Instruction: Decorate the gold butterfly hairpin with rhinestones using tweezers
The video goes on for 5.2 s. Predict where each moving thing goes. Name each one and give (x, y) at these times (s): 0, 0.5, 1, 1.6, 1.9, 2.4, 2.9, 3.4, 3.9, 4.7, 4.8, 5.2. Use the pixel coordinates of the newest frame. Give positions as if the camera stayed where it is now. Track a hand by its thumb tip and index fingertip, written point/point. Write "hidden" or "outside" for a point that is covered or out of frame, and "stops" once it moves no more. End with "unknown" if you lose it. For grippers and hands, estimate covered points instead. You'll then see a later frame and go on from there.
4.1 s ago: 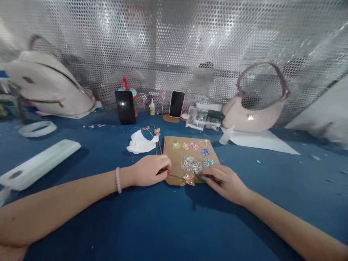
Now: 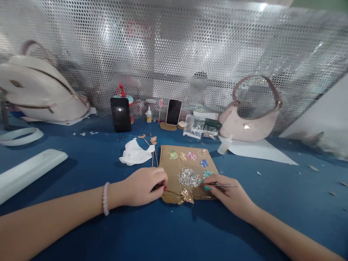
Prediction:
metal tweezers: (219, 186) (220, 170) (207, 152) (205, 154) stops
right hand: (208, 185)/(203, 187) (211, 169)/(209, 168) (199, 154)/(196, 153) (199, 155)/(198, 155) (197, 155)/(195, 157) stops

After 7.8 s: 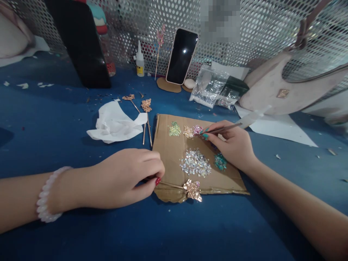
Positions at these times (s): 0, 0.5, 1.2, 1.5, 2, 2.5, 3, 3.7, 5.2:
metal tweezers: (219, 130) (220, 130) (219, 131) (219, 132) (223, 137) (230, 157) (227, 173) stops
left hand: (153, 178)/(153, 185) (152, 178)/(152, 185) (153, 177)/(153, 184) (153, 178)/(154, 184) (150, 183)/(154, 189) (150, 194)/(160, 194) (150, 195)/(169, 190) (150, 193)/(169, 190) (150, 192)/(169, 190)
right hand: (207, 133)/(206, 133) (206, 134)/(205, 133) (207, 134)/(205, 134) (207, 135)/(205, 135) (212, 138)/(210, 139) (215, 159)/(212, 159) (208, 175)/(205, 174) stops

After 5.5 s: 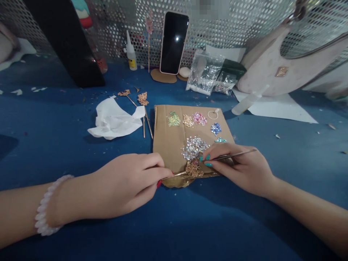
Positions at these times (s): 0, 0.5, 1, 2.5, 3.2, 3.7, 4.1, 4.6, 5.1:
gold butterfly hairpin: (191, 170) (191, 170) (191, 170) (195, 175) (193, 173) (192, 175) (193, 176) stops
metal tweezers: (227, 156) (228, 156) (228, 157) (231, 143) (245, 156) (274, 158) (242, 170) (236, 173) (235, 173)
right hand: (208, 160)/(206, 160) (209, 161)/(207, 161) (209, 161)/(207, 161) (213, 147)/(211, 149) (216, 153)/(212, 143) (242, 143)/(247, 140) (221, 165)/(224, 169) (213, 170)/(218, 174) (212, 170)/(216, 173)

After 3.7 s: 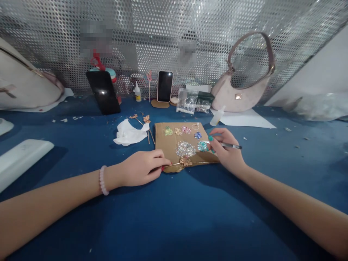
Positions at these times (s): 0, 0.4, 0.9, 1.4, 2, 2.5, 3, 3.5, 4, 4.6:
metal tweezers: (226, 145) (212, 155) (209, 158) (209, 158) (209, 158) (209, 158) (211, 156) (215, 153) (216, 153) (212, 157)
left hand: (161, 167)/(171, 165) (161, 168)/(171, 166) (161, 168)/(171, 167) (160, 168)/(171, 167) (161, 168)/(172, 166) (161, 168)/(172, 167) (161, 167)/(166, 167) (160, 164)/(150, 167) stops
right hand: (209, 139)/(211, 137) (200, 154)/(203, 157) (196, 158)/(199, 161) (195, 158)/(198, 161) (195, 158)/(199, 161) (195, 158)/(198, 160) (197, 155)/(200, 158) (202, 150)/(205, 154) (202, 150)/(207, 154) (200, 155)/(200, 157)

